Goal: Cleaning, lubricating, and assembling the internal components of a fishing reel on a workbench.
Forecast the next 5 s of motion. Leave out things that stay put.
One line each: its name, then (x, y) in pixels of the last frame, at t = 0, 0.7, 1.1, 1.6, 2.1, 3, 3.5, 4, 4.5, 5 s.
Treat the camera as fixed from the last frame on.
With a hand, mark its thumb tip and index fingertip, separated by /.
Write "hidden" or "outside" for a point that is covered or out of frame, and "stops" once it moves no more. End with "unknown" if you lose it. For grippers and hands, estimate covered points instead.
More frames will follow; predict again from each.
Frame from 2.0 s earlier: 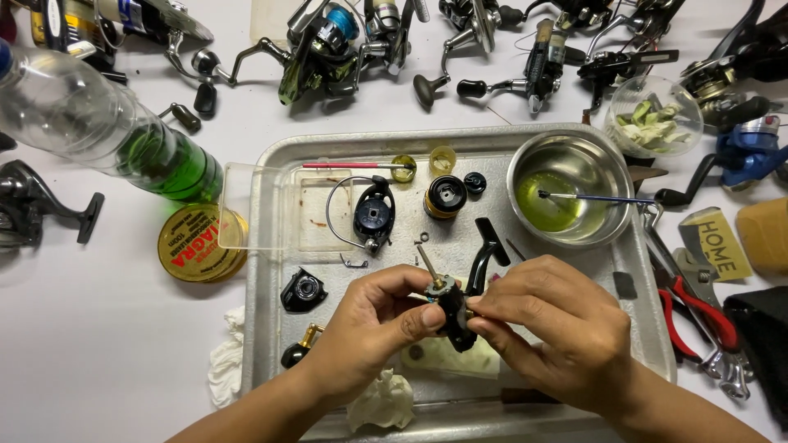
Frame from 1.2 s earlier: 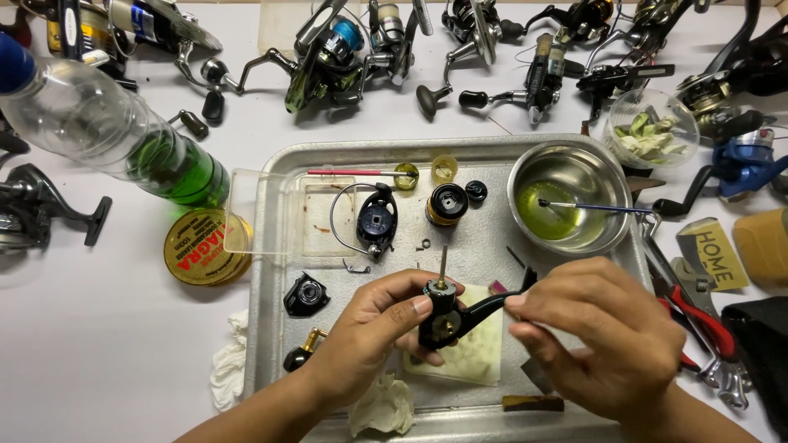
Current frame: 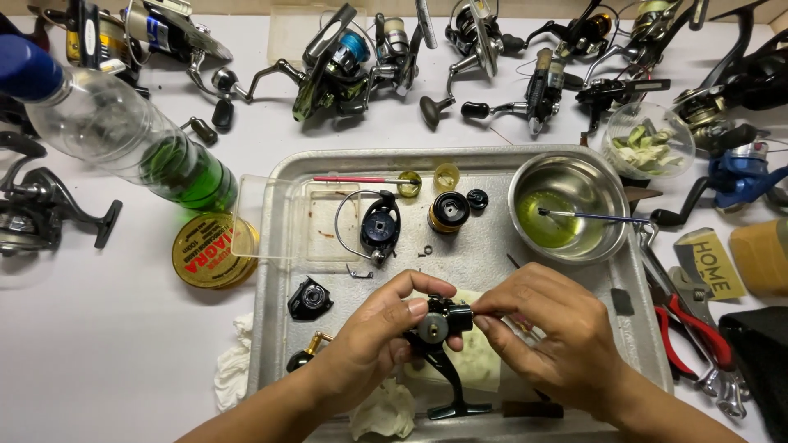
left hand: (426, 302)/(450, 297) (435, 329)/(428, 305) stops

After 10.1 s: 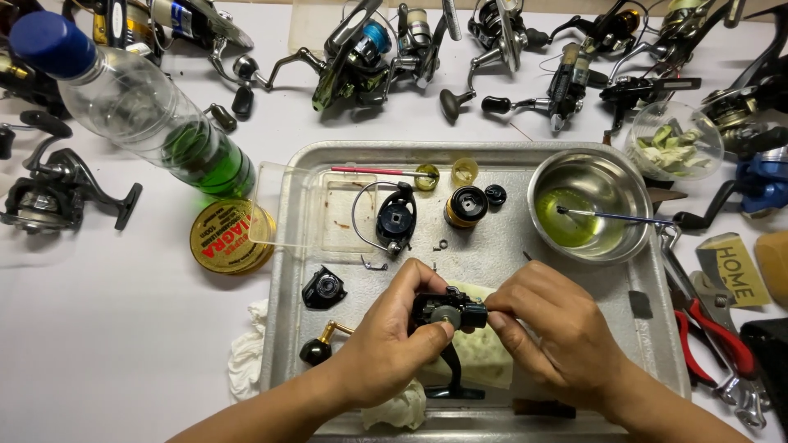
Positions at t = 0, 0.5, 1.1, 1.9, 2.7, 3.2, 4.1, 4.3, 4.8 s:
black reel body with exposed gear and shaft: (447, 315) (447, 316) (447, 318) (448, 319) (447, 318) (439, 308) (401, 259) (404, 253) (433, 256)
crumpled stained tissue: (395, 407) (395, 407) (395, 407) (395, 407) (395, 407) (395, 407) (395, 407) (395, 407) (380, 431)
left hand: (450, 324)/(443, 304) (451, 324)/(442, 304) (452, 329)/(443, 306) (451, 332)/(445, 307) (451, 329)/(444, 306) (443, 308)/(435, 293) (370, 252)/(373, 243) (374, 252)/(370, 239) (403, 270)/(391, 250)
right hand: (491, 316)/(489, 316) (489, 316)/(491, 316) (488, 318)/(489, 316) (493, 320)/(492, 322) (494, 319)/(490, 321) (496, 320)/(491, 281) (500, 375)/(493, 354) (413, 418)/(382, 389) (382, 428)/(395, 416)

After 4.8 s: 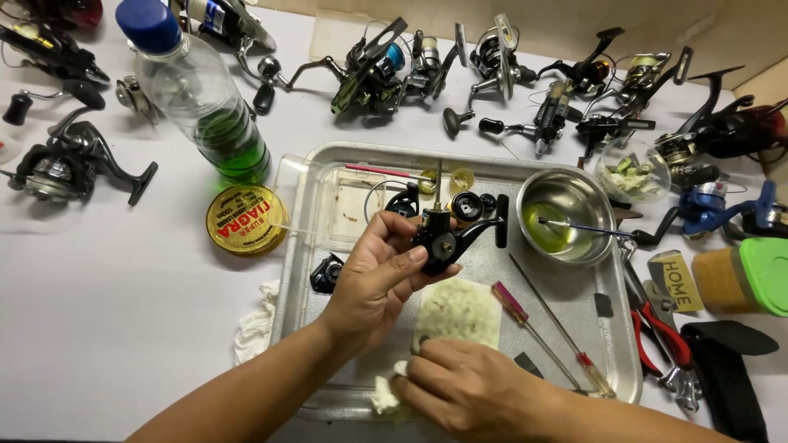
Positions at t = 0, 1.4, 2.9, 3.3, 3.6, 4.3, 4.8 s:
black reel body with exposed gear and shaft: (445, 244) (497, 341) (473, 345) (475, 336) stops
crumpled stained tissue: (392, 394) (569, 377) (556, 387) (552, 384) (557, 378) (568, 366) (568, 366)
black reel side cover: (326, 274) (326, 274) (339, 276) (330, 268) (354, 302) (335, 249) (327, 167)
left hand: (421, 252)/(409, 236) (479, 351)/(484, 315) (346, 293)/(343, 267) (344, 279)/(338, 251) (332, 297)/(329, 266) (315, 238)/(322, 217) (309, 159)/(310, 146)
right hand: (396, 389)/(405, 381) (574, 332)/(553, 326) (533, 327)/(518, 333) (526, 330)/(524, 311) (524, 335)/(520, 316) (562, 275)/(554, 259) (401, 161)/(405, 160)

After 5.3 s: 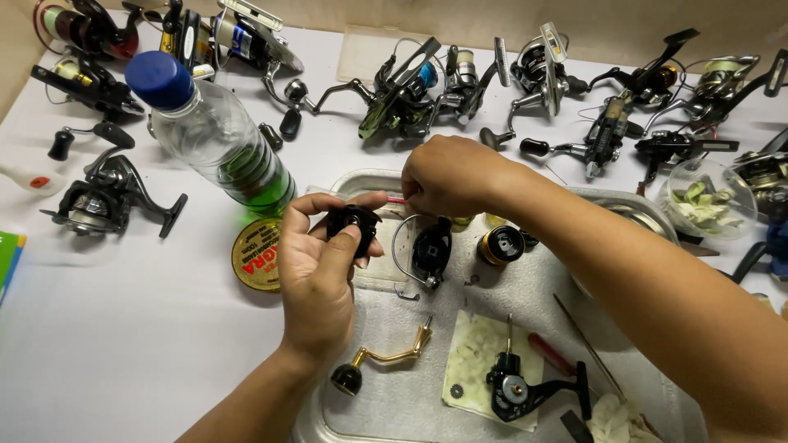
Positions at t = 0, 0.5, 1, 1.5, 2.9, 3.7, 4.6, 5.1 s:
black reel side cover: (351, 230) (374, 242) (396, 248) (431, 276) (488, 363) stops
pink-handled brush: (401, 201) (476, 164) (488, 194) (578, 185) (615, 390) (604, 399) (600, 406) (610, 410)
left hand: (355, 230)/(337, 213) (376, 236)/(365, 220) (421, 261)/(395, 218) (458, 301)/(437, 247) (500, 403)/(499, 342) stops
right hand: (417, 203)/(418, 207) (475, 162)/(483, 160) (474, 206)/(484, 199) (582, 183)/(588, 180) (610, 393)/(640, 385) (599, 404)/(620, 395) (590, 408)/(619, 403) (603, 412)/(630, 407)

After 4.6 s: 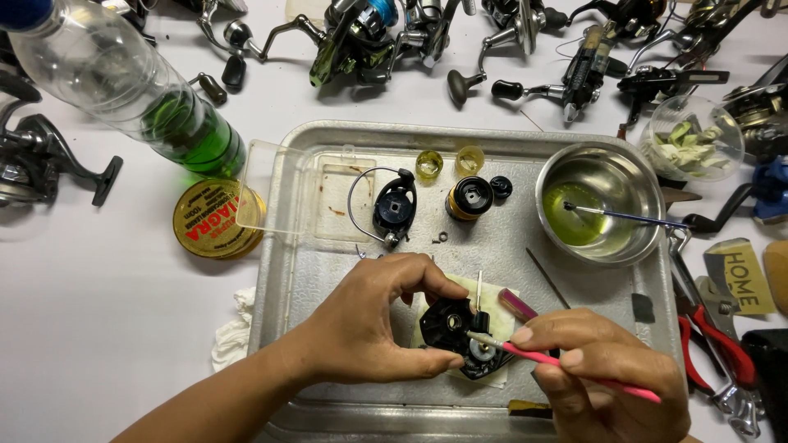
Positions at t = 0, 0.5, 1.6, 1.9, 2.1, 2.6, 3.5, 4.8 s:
pink-handled brush: (560, 363) (570, 366) (561, 367) (562, 372) (555, 370) (561, 372) (551, 387) (560, 386)
right hand: (551, 366)/(580, 359) (565, 370)/(592, 362) (557, 374)/(586, 371) (558, 378)/(589, 375) (547, 374)/(575, 374) (552, 378)/(585, 374) (540, 399)/(567, 391) (544, 391)/(573, 388)

